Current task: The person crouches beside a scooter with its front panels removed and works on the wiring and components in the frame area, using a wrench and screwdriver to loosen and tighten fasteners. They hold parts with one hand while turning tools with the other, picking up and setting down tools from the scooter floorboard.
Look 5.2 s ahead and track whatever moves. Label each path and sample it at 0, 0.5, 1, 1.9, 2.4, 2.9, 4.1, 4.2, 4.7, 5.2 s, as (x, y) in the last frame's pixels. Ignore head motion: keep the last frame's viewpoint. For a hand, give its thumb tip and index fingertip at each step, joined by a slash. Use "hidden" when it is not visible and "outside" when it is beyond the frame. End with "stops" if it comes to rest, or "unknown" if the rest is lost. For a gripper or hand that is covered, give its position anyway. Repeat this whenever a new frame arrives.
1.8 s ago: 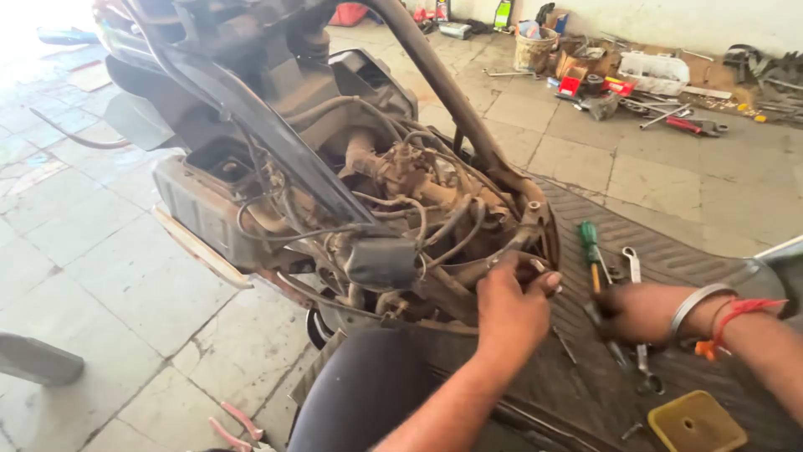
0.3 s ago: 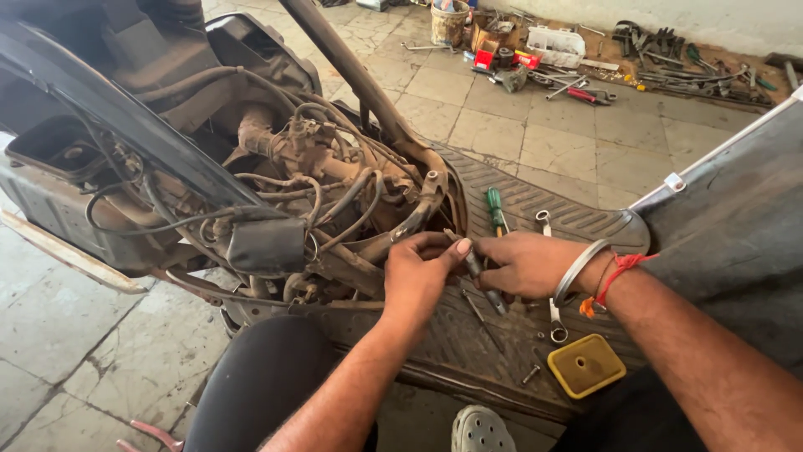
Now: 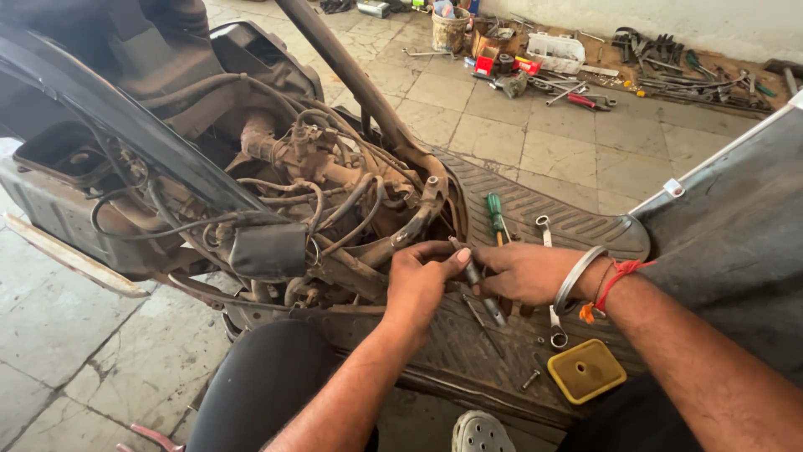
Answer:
silver tubular socket wrench: (482, 289) (480, 279) (469, 284) (412, 267) (410, 266) (408, 266) (395, 280) (394, 285) (392, 278) (386, 278)
spark plug: (455, 245) (449, 242) hidden hidden hidden (380, 249) (375, 267) (375, 271) hidden hidden
left hand: (465, 252)/(464, 250) (454, 240)/(456, 248) (440, 253)/(441, 263) (427, 250)/(413, 260) (435, 242)/(425, 258) (474, 239)/(423, 245) (474, 237)/(450, 236) (473, 236)/(452, 237) (472, 235)/(459, 237) (465, 227)/(457, 230)
right hand: (478, 289)/(481, 282) (470, 280)/(477, 270) (456, 291)/(457, 273) (407, 265)/(402, 254) (406, 262)/(399, 253) (413, 260)/(410, 261) (511, 355)/(496, 337) (516, 367)/(501, 348) (505, 369)/(491, 350) (492, 345)/(481, 329)

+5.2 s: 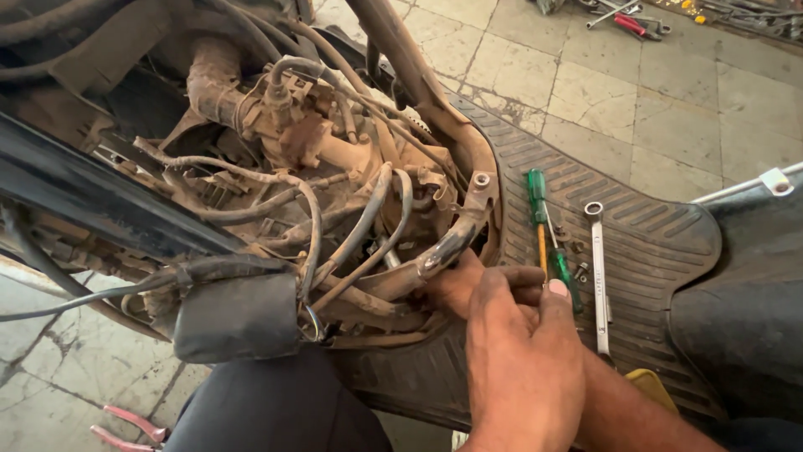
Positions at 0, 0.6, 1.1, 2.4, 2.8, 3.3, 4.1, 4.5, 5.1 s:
silver tubular socket wrench: (391, 260) (390, 256) (388, 252) (379, 258) (376, 260) (378, 257) (377, 256) stops
left hand: (554, 287)/(530, 275) (552, 280)/(534, 274) (551, 281)/(537, 276) (571, 307)/(554, 300) (571, 309)/(555, 301) (573, 307)/(556, 305) (570, 307)/(553, 303) (575, 308)/(557, 304) (663, 380)/(628, 373)
right hand: (515, 356)/(502, 332) (486, 354)/(477, 329) (469, 362)/(461, 336) (404, 272)/(407, 252) (396, 284)/(399, 265) (399, 283)/(400, 265) stops

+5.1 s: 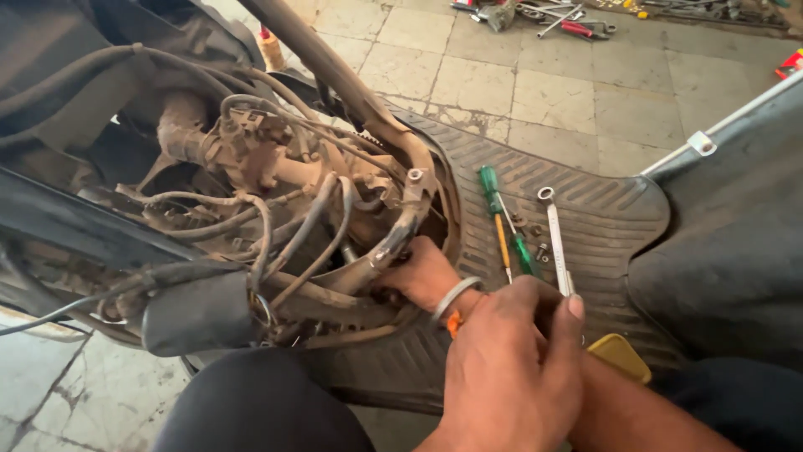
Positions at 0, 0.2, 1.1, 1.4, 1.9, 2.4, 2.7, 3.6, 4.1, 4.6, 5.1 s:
left hand: (573, 304)/(553, 308) (603, 342)/(579, 344) (622, 377)/(585, 365) (620, 375)/(583, 367) (620, 369)/(583, 363) (350, 237)/(358, 208) (351, 227)/(345, 222) (352, 235)/(341, 237) (362, 235)/(353, 241) stops
right hand: (377, 277)/(376, 269) (374, 289)/(376, 273) (382, 276)/(381, 271) (382, 279)/(383, 271) (383, 275)/(384, 269) (378, 282)/(379, 263) (384, 275)/(387, 257) (380, 283)/(375, 267) (382, 282)/(377, 261) (390, 263)/(381, 254) (381, 259)/(380, 245)

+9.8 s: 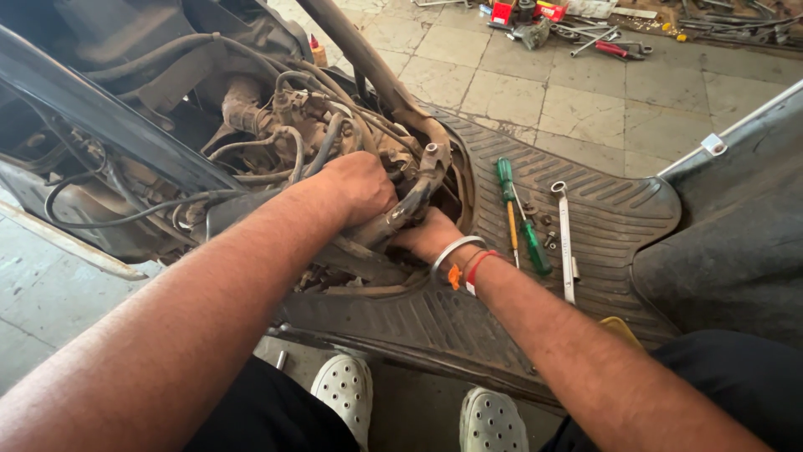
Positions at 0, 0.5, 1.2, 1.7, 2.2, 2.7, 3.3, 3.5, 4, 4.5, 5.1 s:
silver tubular socket wrench: hidden hidden hidden hidden hidden hidden hidden hidden hidden (408, 232) (419, 247)
right hand: (389, 239)/(386, 222) (389, 235)/(385, 221) (390, 235)/(385, 224) (387, 232)/(382, 219) (389, 231)/(384, 219) (388, 233)/(383, 220) (385, 233)/(382, 220) (387, 228)/(381, 216) (391, 236)/(389, 222) (414, 223)/(411, 224) (411, 248)/(415, 249)

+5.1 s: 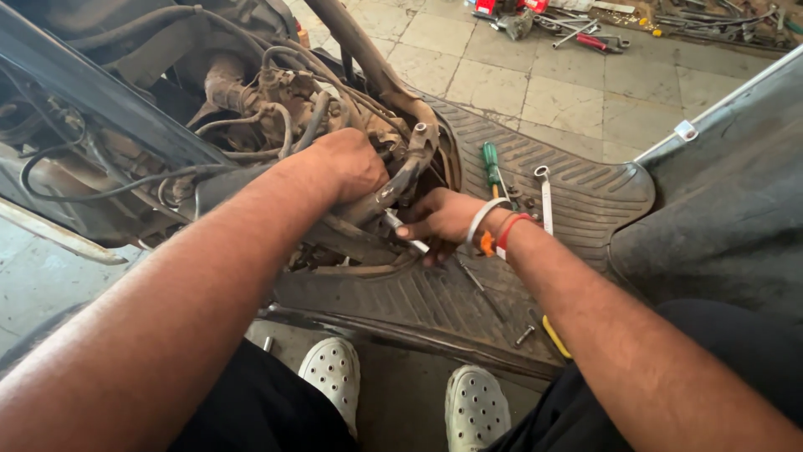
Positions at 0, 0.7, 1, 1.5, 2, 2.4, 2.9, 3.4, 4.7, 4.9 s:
silver tubular socket wrench: (406, 232) (484, 219) (492, 237) (507, 266) stops
spark plug: hidden hidden hidden hidden hidden hidden (336, 185) (349, 201) (354, 215) (349, 208)
pair of dusty rubber hoses: (320, 118) (320, 118) (320, 118) (320, 118) (320, 118) (286, 63) (230, 58) (236, 64) (256, 57) (255, 59)
left hand: (369, 182)/(363, 188) (367, 183)/(358, 187) (366, 182)/(361, 185) (368, 172)/(362, 173) (405, 170)/(365, 175) (305, 38)/(322, 93) outside outside/(282, 57) (310, 3)/(319, 79) (309, 1)/(315, 72)
right hand: (400, 231)/(402, 233) (490, 224)/(500, 218) (418, 231)/(417, 205) (376, 219)/(373, 195) (380, 202)/(368, 198) (372, 219)/(374, 209) (351, 191)/(364, 194) (360, 205)/(366, 204) (382, 219)/(389, 211) (378, 220)/(379, 215)

